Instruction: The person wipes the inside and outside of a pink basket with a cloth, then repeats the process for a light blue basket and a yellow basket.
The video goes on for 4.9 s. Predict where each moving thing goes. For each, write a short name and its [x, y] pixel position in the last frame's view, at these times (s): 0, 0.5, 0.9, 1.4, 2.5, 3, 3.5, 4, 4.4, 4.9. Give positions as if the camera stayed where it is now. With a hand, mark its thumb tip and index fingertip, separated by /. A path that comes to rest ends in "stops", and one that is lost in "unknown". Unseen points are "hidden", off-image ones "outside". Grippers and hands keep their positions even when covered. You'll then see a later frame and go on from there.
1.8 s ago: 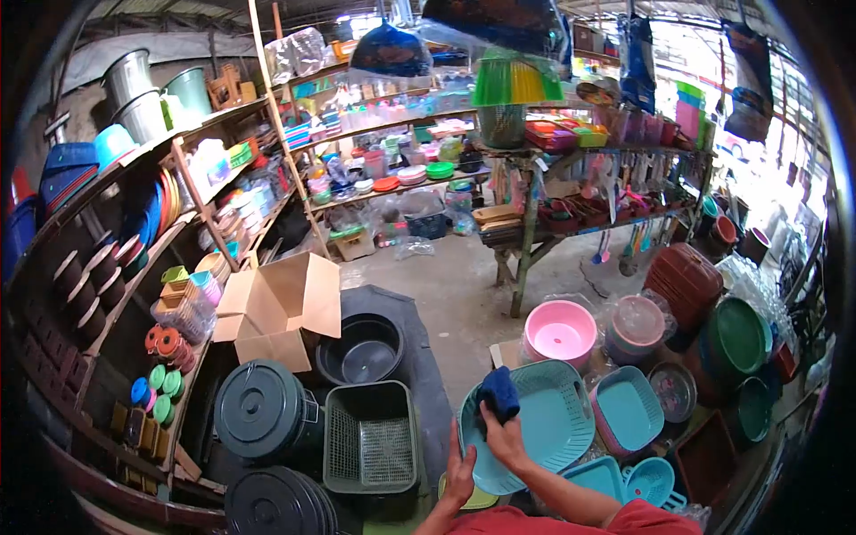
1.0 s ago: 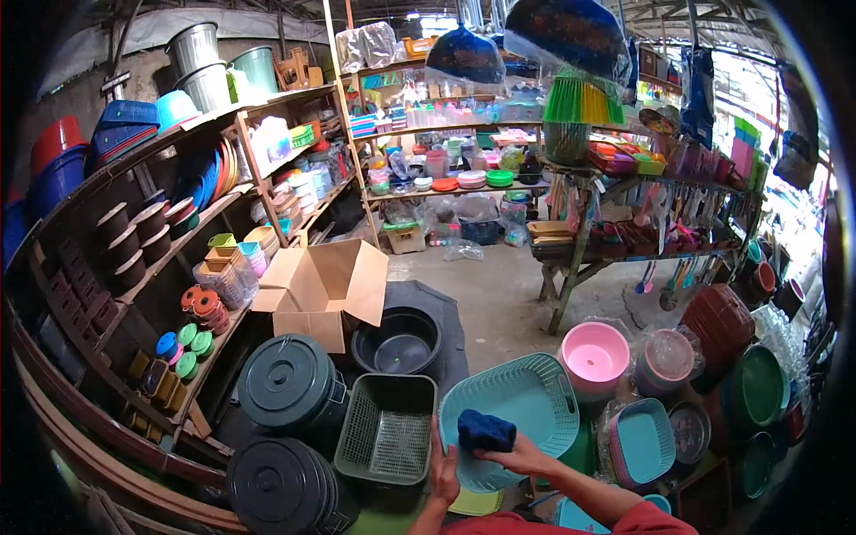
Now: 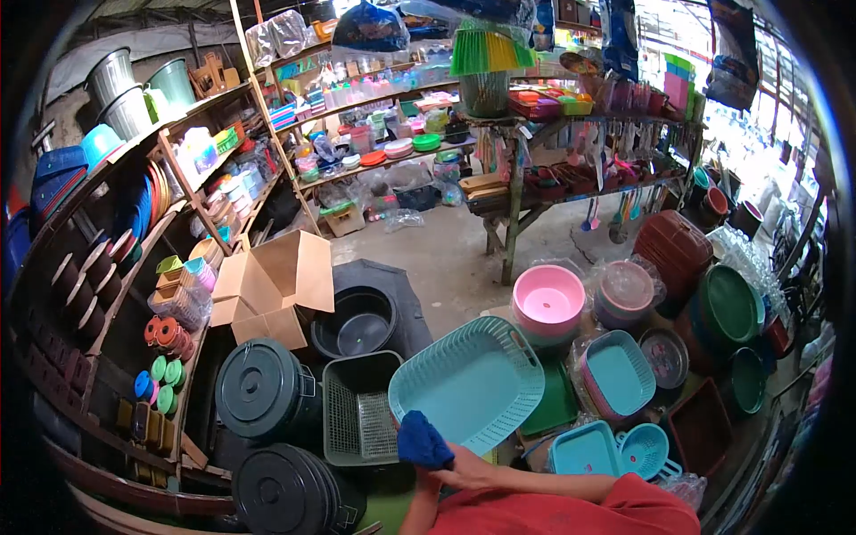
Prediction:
light blue plastic basket: [468, 388] [430, 407] [437, 410] [409, 414] [409, 417] [422, 415] [434, 411] [422, 403] [427, 414] [396, 409]
dark blue cloth: [423, 441] [477, 439] [428, 471] [453, 463] [445, 463] [432, 398] [400, 415] [406, 431] [417, 375] [435, 440]
left hand: [419, 440]/[407, 424] [367, 431]/[369, 413] [381, 438]/[377, 424] [336, 434]/[354, 418] [361, 447]/[380, 437] [374, 447]/[391, 437] [387, 451]/[401, 437] [382, 445]/[392, 433] [400, 452]/[398, 435] [374, 455]/[362, 436]
right hand: [434, 467]/[422, 438] [492, 457]/[471, 437] [449, 490]/[426, 465] [470, 470]/[452, 461] [466, 465]/[446, 448] [457, 400]/[424, 388] [404, 446]/[376, 414] [416, 458]/[386, 425] [422, 396]/[406, 364] [452, 449]/[429, 432]

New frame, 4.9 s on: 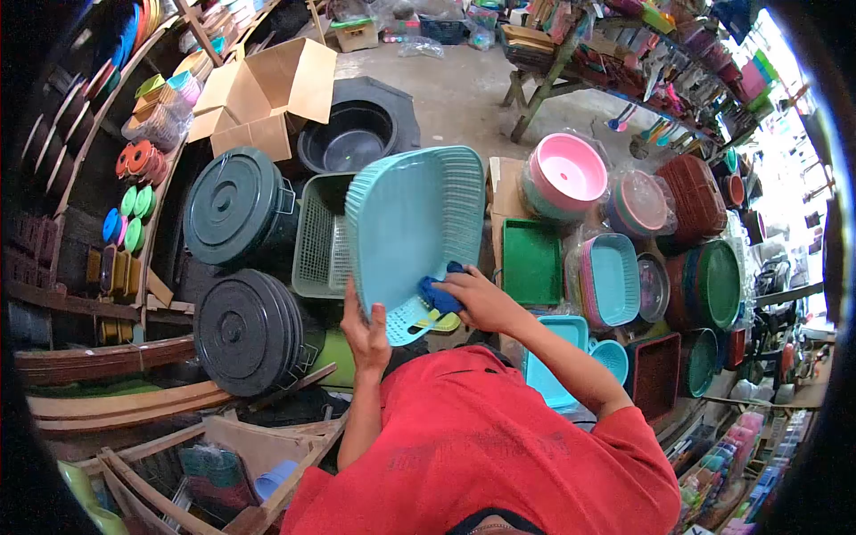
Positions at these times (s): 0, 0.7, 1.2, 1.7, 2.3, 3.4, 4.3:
light blue plastic basket: [415, 241] [421, 235] [426, 237] [452, 320] [436, 263] [437, 286] [402, 252]
dark blue cloth: [443, 290] [436, 261] [405, 321] [440, 317] [458, 259] [463, 257] [442, 298]
left hand: [377, 302]/[360, 271] [373, 299]/[370, 276] [374, 300]/[376, 278] [397, 287]/[396, 271] [393, 274]/[393, 295] [429, 290]/[420, 300] [381, 241]/[395, 229]
right hand: [460, 305]/[438, 278] [459, 278]/[443, 246] [417, 335]/[415, 316] [457, 349]/[445, 327] [472, 290]/[463, 239] [457, 285]/[452, 241] [447, 310]/[437, 277]

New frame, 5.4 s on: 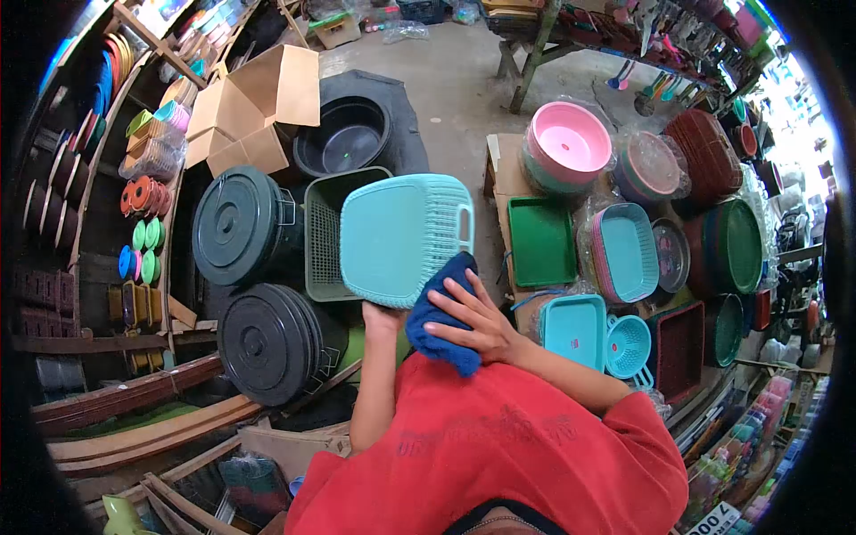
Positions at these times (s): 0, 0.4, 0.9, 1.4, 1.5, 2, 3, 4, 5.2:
light blue plastic basket: [405, 241] [424, 257] [411, 250] [425, 238] [447, 241] [450, 255] [436, 231] [581, 268] [631, 253]
dark blue cloth: [443, 316] [510, 190] [463, 232] [492, 208] [471, 215] [488, 204] [526, 273] [644, 295] [661, 299]
left hand: [369, 273]/[388, 261] [360, 272]/[383, 258] [328, 259]/[352, 239] [346, 281]/[371, 247] [367, 281]/[390, 246] [357, 285]/[383, 246] [382, 246]/[402, 235] [546, 256]/[542, 228] [614, 218]/[620, 201]
right hand: [451, 332]/[434, 314] [507, 196]/[511, 176] [462, 252]/[451, 211] [478, 222]/[497, 188] [444, 237]/[462, 193] [464, 237]/[477, 186] [511, 306]/[526, 258] [635, 291]/[633, 304] [657, 287]/[655, 300]

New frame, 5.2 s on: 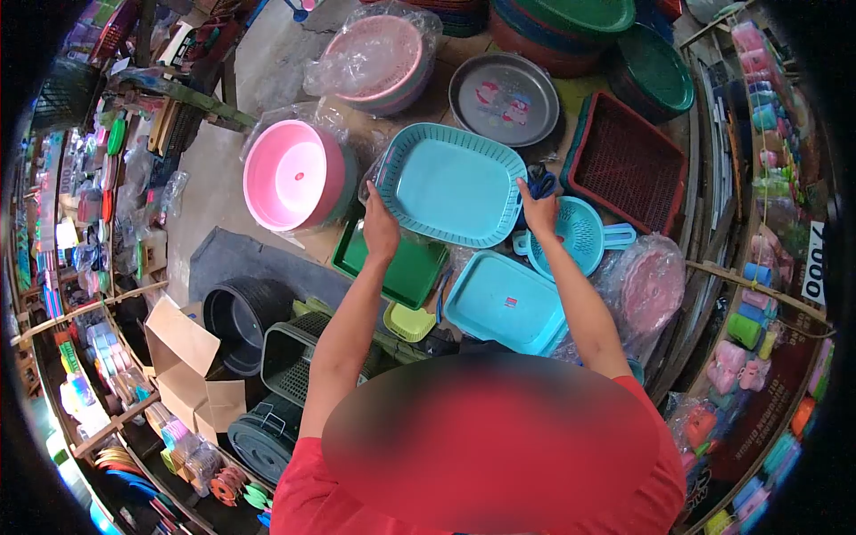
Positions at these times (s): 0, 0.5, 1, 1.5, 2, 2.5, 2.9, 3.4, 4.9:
dark blue cloth: [539, 181] [537, 214] [413, 310] [406, 340] [417, 305] [426, 300] [430, 320] [385, 348] [257, 438]
yellow plastic basket: [409, 321] [409, 321] [409, 321] [409, 321] [409, 321] [417, 316] [427, 341] [391, 377] [311, 394]
left hand: [382, 207]/[367, 182] [382, 292]/[363, 276] [378, 375]/[372, 366] [395, 372]/[400, 368] [406, 344]/[408, 344] [401, 340]/[400, 342] [405, 368]/[407, 368] [367, 409]/[370, 402] [291, 476]/[288, 449]
right hand: [517, 181]/[536, 184] [539, 207]/[543, 196] [403, 317]/[407, 296] [399, 346]/[410, 334] [416, 315]/[425, 305] [422, 307]/[429, 296] [428, 327]/[430, 313] [383, 357]/[388, 347] [262, 452]/[256, 429]

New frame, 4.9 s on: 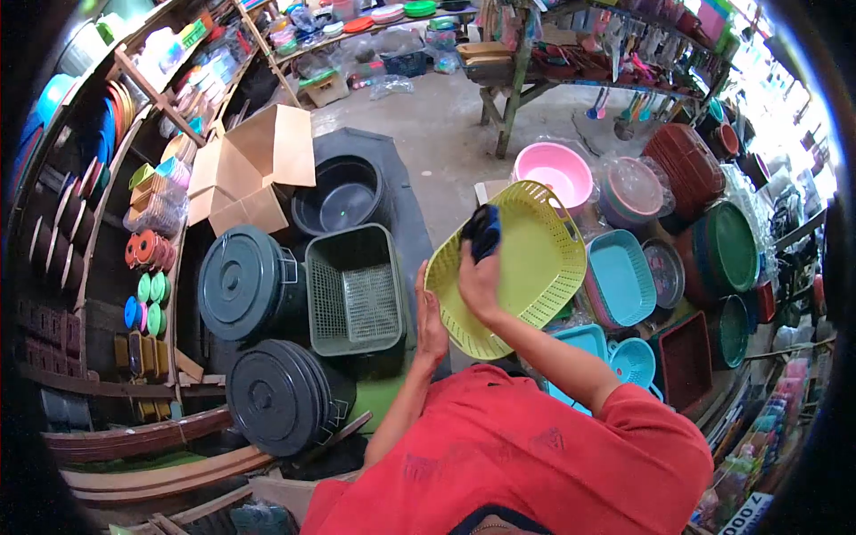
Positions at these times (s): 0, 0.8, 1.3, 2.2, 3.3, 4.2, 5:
dark blue cloth: [481, 231] [430, 267] [430, 341] [446, 342] [474, 219] [437, 351] [475, 228]
yellow plastic basket: [511, 267] [485, 260] [461, 266] [439, 264] [444, 293] [433, 285] [447, 294]
left hand: [405, 291]/[421, 276] [387, 308]/[392, 272] [388, 315]/[397, 299] [355, 338]/[344, 298] [367, 311]/[363, 286] [353, 316]/[359, 298] [383, 329]/[376, 305]
right hand: [465, 242]/[483, 228] [429, 301]/[432, 259] [450, 361]/[435, 337] [465, 357]/[444, 337] [479, 232]/[462, 215] [458, 357]/[445, 342] [475, 241]/[488, 219]

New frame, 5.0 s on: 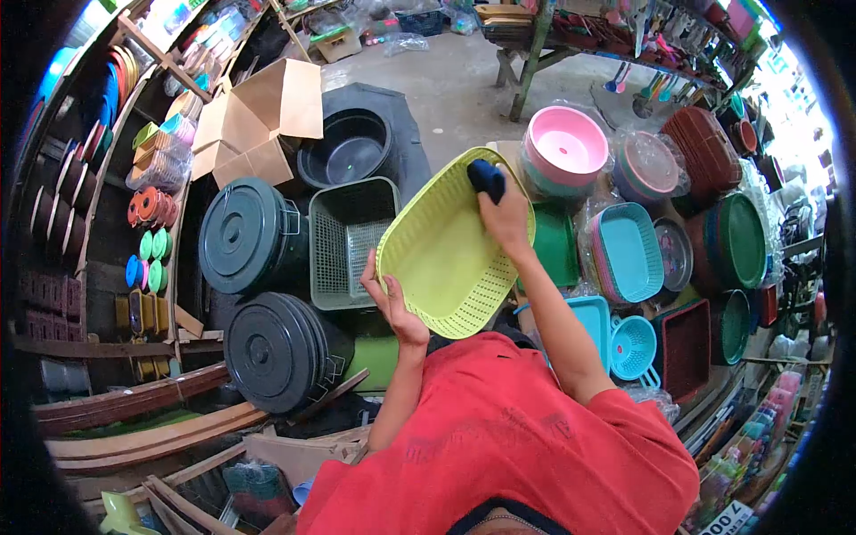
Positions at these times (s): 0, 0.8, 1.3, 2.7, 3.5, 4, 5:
dark blue cloth: [486, 179] [529, 183] [480, 205] [482, 187] [437, 257] [445, 253] [394, 310]
yellow plastic basket: [452, 245] [480, 245] [455, 243] [443, 262] [429, 255] [397, 266] [441, 236]
left hand: [381, 277]/[375, 253] [411, 275]/[404, 246] [389, 272]/[379, 243] [409, 278]/[404, 302] [416, 289]/[419, 270] [375, 269]/[382, 249] [356, 287]/[375, 270]
right hand: [485, 192]/[500, 171] [516, 177]/[528, 177] [481, 237]/[479, 196] [490, 212]/[478, 179] [449, 282]/[423, 242] [435, 277]/[428, 236] [408, 326]/[378, 307]

